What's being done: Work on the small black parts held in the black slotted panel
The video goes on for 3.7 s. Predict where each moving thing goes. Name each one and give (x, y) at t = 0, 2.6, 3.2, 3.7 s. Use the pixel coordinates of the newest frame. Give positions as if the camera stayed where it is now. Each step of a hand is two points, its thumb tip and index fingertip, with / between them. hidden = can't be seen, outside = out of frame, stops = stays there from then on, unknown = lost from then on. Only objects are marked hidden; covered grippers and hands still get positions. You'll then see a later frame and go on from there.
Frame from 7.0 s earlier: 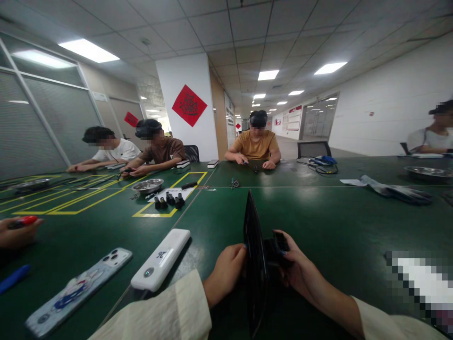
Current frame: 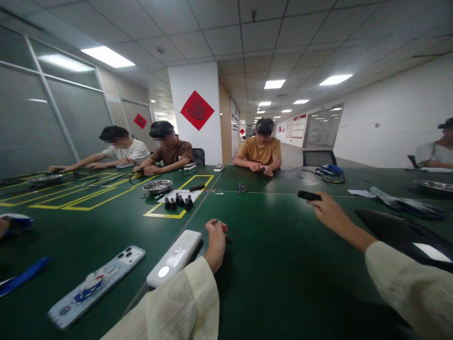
black slotted panel: (403, 236) (355, 214) (297, 248) (292, 280)
small black block part: (309, 195) (241, 240) stops
left hand: (219, 223)/(216, 221) (224, 225)/(224, 223) stops
right hand: (315, 206)/(307, 205) (338, 218)/(350, 203) (279, 258)/(288, 228) (280, 257)/(281, 241)

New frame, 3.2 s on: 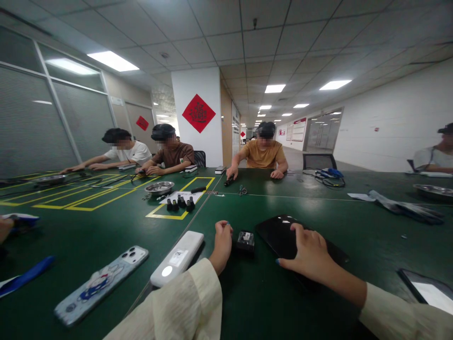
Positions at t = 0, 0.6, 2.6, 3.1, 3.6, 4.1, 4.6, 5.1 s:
black slotted panel: (299, 247) (294, 277) (299, 276) stops
small black block part: (246, 241) (246, 241) (246, 241) (246, 241) (246, 241) (244, 240) (258, 236) (274, 230)
left hand: (227, 226)/(227, 224) (230, 227)/(229, 224) (233, 234)/(228, 224) (231, 231)/(228, 223) (232, 233)/(229, 224) (228, 226)/(225, 222) (221, 225)/(220, 222) (226, 227)/(224, 223)
right hand: (281, 259)/(290, 230) (281, 257)/(283, 241) unknown

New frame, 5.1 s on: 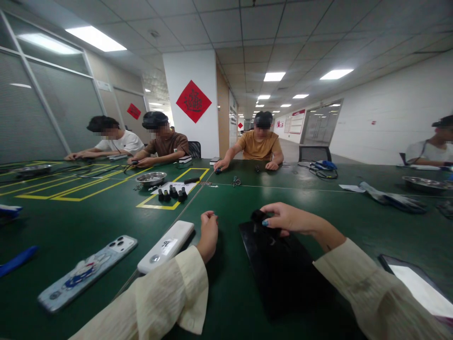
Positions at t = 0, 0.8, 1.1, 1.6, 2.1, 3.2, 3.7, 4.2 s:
small black block part: (260, 220) (286, 230) (283, 236) stops
left hand: (215, 217)/(213, 213) (216, 217)/(214, 213) (217, 217)/(215, 213) (220, 219)/(218, 213) (240, 222)/(244, 233) (234, 224)/(237, 235) stops
right hand: (261, 227)/(257, 225) (279, 230)/(278, 226) (281, 206)/(288, 218) (293, 224)/(299, 230) (256, 218)/(259, 223) (367, 261)/(377, 233) unknown

